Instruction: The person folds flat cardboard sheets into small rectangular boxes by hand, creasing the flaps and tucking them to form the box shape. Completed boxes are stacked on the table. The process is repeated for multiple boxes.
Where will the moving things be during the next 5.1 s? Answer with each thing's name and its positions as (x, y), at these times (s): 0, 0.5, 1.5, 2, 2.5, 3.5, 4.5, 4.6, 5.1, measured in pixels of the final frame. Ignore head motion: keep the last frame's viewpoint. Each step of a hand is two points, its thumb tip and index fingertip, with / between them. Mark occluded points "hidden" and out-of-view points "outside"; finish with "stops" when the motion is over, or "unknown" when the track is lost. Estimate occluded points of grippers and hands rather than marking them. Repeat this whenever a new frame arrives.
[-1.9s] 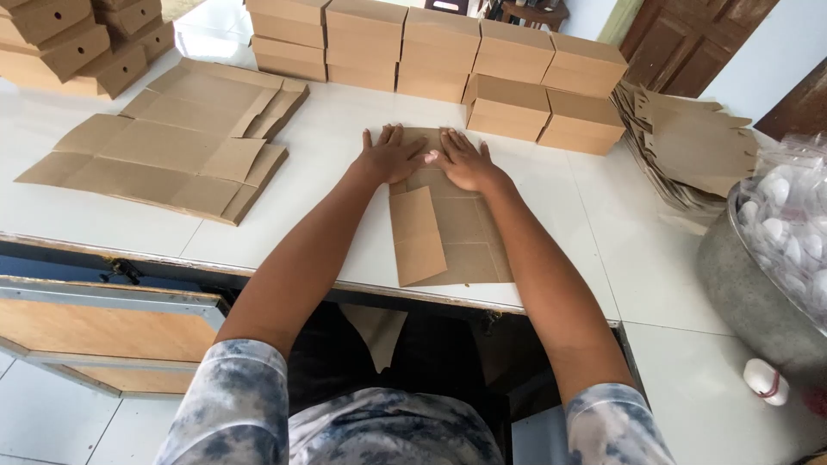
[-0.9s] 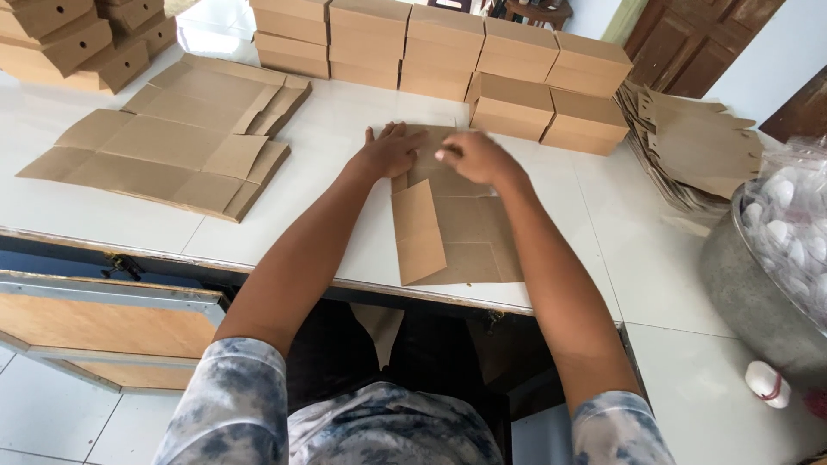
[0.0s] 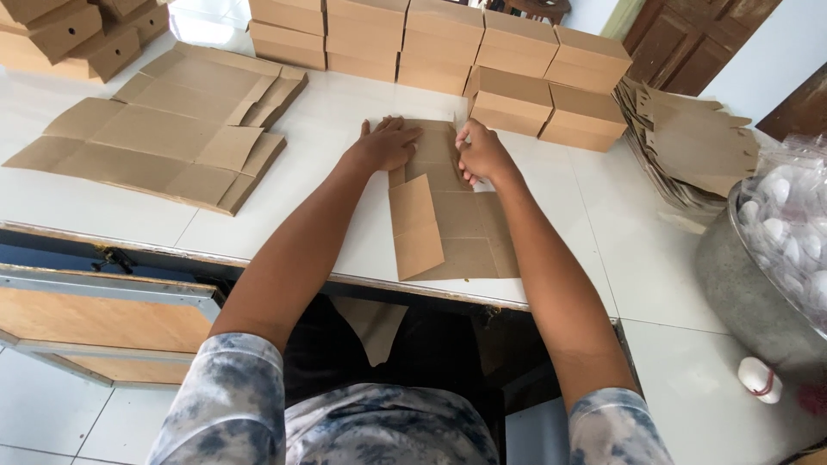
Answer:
left hand: (412, 146)/(420, 130) (411, 147)/(421, 130) (418, 137)/(418, 124) (420, 136)/(418, 124) (413, 145)/(418, 122) (415, 139)/(415, 126) (409, 140)/(409, 122) stops
right hand: (459, 143)/(460, 145) (434, 134)/(452, 113) (430, 149)/(438, 130) (420, 153)/(423, 129) (417, 156)/(426, 128) (422, 188)/(415, 165) (479, 182)/(492, 173) (490, 184)/(503, 178) (481, 184)/(502, 180)

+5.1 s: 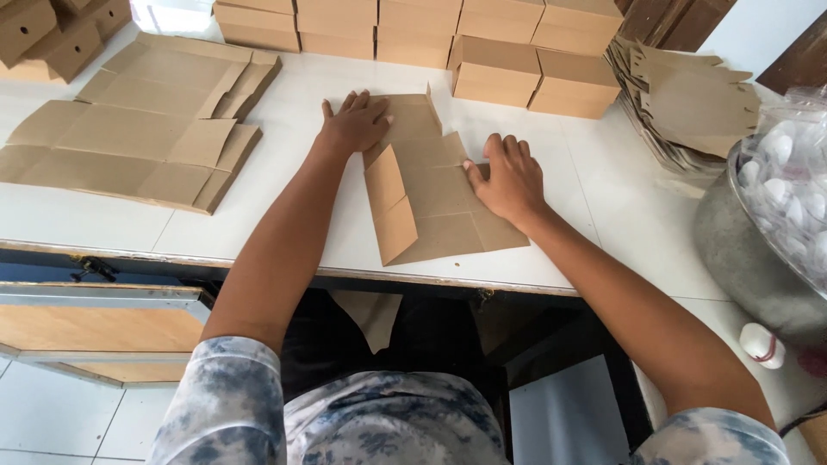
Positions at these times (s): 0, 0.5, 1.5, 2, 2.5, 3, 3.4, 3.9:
brown cardboard box blank: (428, 178) (426, 176) (417, 178) (411, 180) (407, 180) (401, 174) (395, 171) (393, 169)
left hand: (384, 122)/(386, 102) (384, 121)/(386, 102) (383, 119)/(386, 102) (384, 117)/(386, 103) (382, 116)/(385, 102) (368, 115)/(372, 101) (350, 110)/(353, 96) (343, 115)/(351, 96)
right hand: (468, 166)/(489, 161) (466, 166)/(485, 159) (451, 161)/(465, 116) (421, 195)/(411, 162) (407, 206)/(414, 172) (448, 171)/(454, 184) (454, 172)/(468, 190) (456, 151)/(459, 169)

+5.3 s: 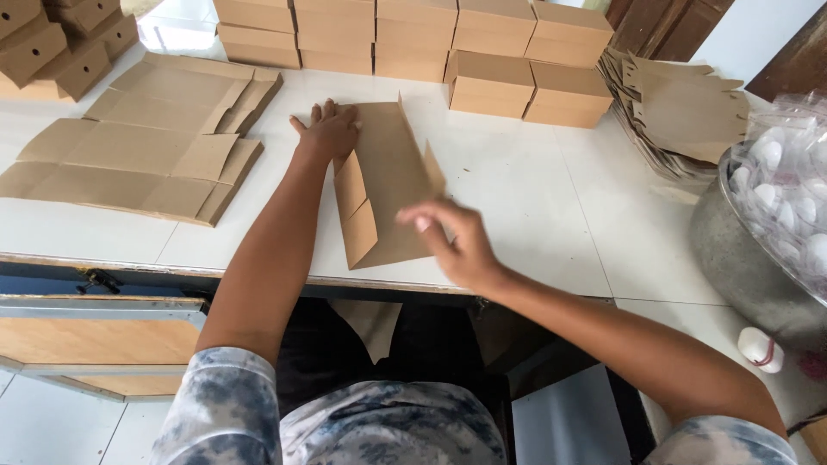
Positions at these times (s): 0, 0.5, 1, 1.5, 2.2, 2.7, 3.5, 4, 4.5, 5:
brown cardboard box blank: (392, 181) (391, 180) (387, 178) (387, 171) (386, 173) (384, 165) (383, 157) (372, 137) (369, 119) (376, 125)
left hand: (352, 123)/(354, 107) (372, 99)/(367, 79) (391, 247)/(391, 187) (366, 221)/(379, 190) (374, 238)/(340, 195) (360, 206)/(332, 194) (353, 172)/(345, 157) (335, 146)/(330, 101) (323, 117)/(310, 75) (358, 111)/(355, 94)
right hand: (418, 220)/(401, 219) (404, 245)/(400, 251) (406, 224)/(404, 209) (434, 188)/(413, 174) (417, 209)/(432, 145) (416, 212)/(426, 150) (427, 161)/(423, 149) (422, 137)/(406, 115) (410, 118)/(413, 77) (412, 125)/(412, 115)

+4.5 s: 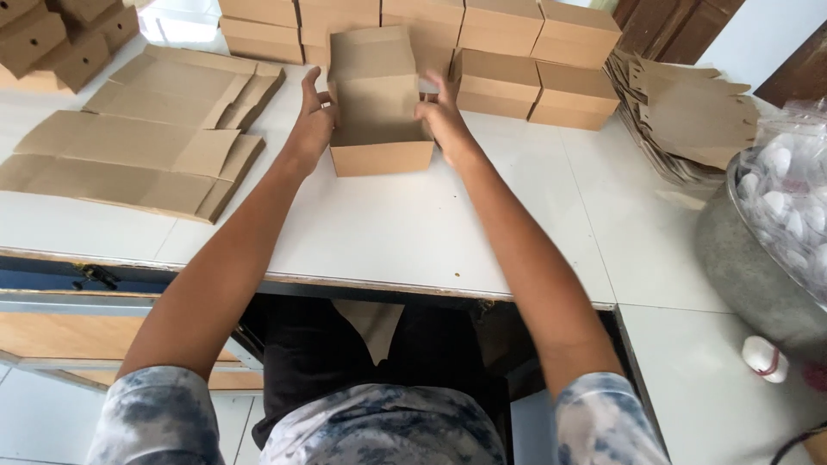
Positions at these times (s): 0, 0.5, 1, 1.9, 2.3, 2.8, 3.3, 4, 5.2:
brown cardboard box blank: (377, 114) (385, 120) (381, 121) (380, 120) (378, 123) (376, 123) (372, 120) (390, 120) (398, 125)
left hand: (332, 111)/(320, 68) (368, 106)/(365, 88) (347, 75)/(328, 36) (338, 77)/(329, 19) (318, 78)/(320, 14) (326, 58)/(329, 39) (308, 49)/(307, 34) (340, 65)/(328, 28) (348, 106)/(363, 99)
right hand: (418, 114)/(422, 73) (421, 121)/(421, 111) (434, 97)/(457, 43) (424, 94)/(440, 34) (441, 96)/(430, 45) (429, 87)/(431, 53) (459, 76)/(439, 69) (421, 111)/(427, 113) (442, 93)/(430, 93)

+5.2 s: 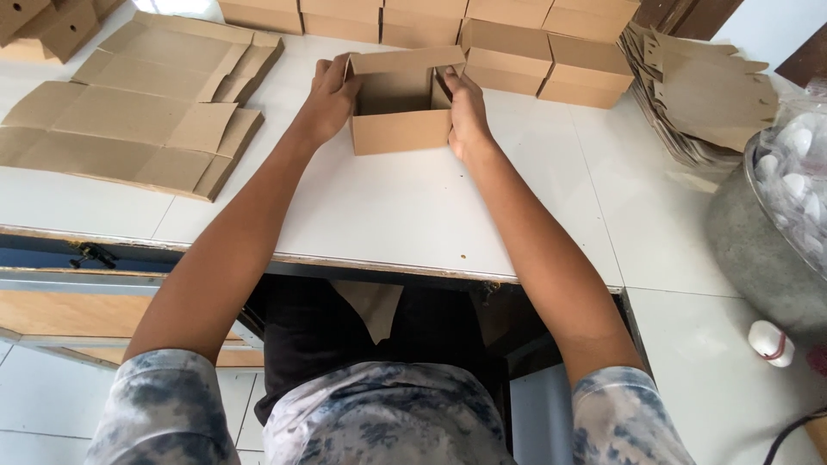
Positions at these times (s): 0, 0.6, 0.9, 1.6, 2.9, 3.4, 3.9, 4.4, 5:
brown cardboard box blank: (402, 101) (402, 108) (391, 105) (379, 97) (377, 94) (378, 94) (384, 87) (398, 69) (411, 47)
left hand: (350, 80)/(365, 72) (367, 116)/(376, 50) (366, 118)/(369, 70) (354, 112)/(355, 67) (345, 131)/(349, 63) (348, 108)/(342, 64) (350, 100)/(347, 62) (351, 81)/(354, 64) (371, 53)/(357, 40)
right hand: (448, 67)/(435, 68) (451, 74)/(438, 55) (448, 97)/(426, 50) (432, 105)/(412, 69) (426, 119)/(416, 79) (420, 128)/(412, 90) (426, 102)/(420, 82) (436, 104)/(446, 45) (450, 103)/(441, 91)

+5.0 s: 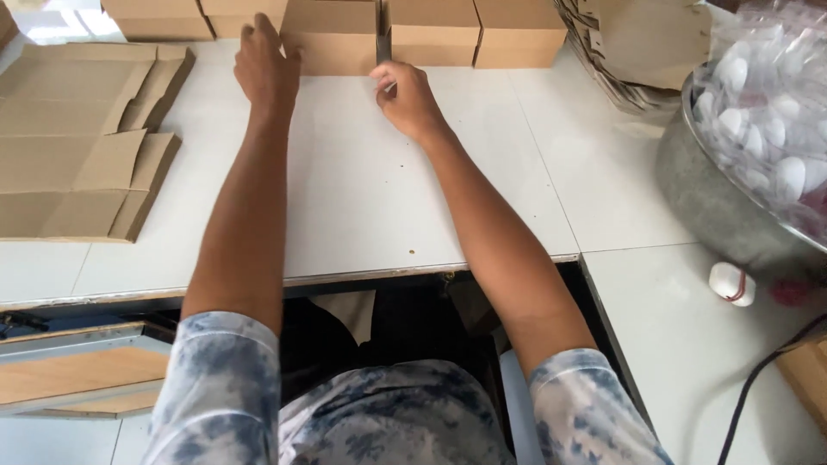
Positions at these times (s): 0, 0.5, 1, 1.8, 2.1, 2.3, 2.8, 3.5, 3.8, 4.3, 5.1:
brown cardboard box blank: (329, 36) (339, 36) stops
brown cardboard box blank: (45, 132) (45, 132) (45, 132) (45, 132) (45, 132) (45, 132) (45, 132) (45, 132) (45, 132) (9, 134) (148, 123)
left hand: (291, 49)/(270, 39) (313, 67)/(287, 50) (334, 77)/(300, 39) (362, 92)/(362, 76) (321, 70)/(303, 38) (326, 76)/(318, 50) (302, 43)/(307, 34) (209, 169)/(198, 99) (118, 252)/(125, 163) (46, 211)/(59, 183) (262, 70)/(269, 60)
right hand: (383, 91)/(371, 79) (385, 99)/(368, 93) (382, 103)/(367, 97) (382, 102)/(365, 97) (379, 102)/(366, 96) (379, 102)/(367, 97) (378, 103)/(366, 100) (377, 109)/(366, 106) (375, 108)/(364, 106) (376, 106)/(365, 107) (306, 103)/(300, 30)

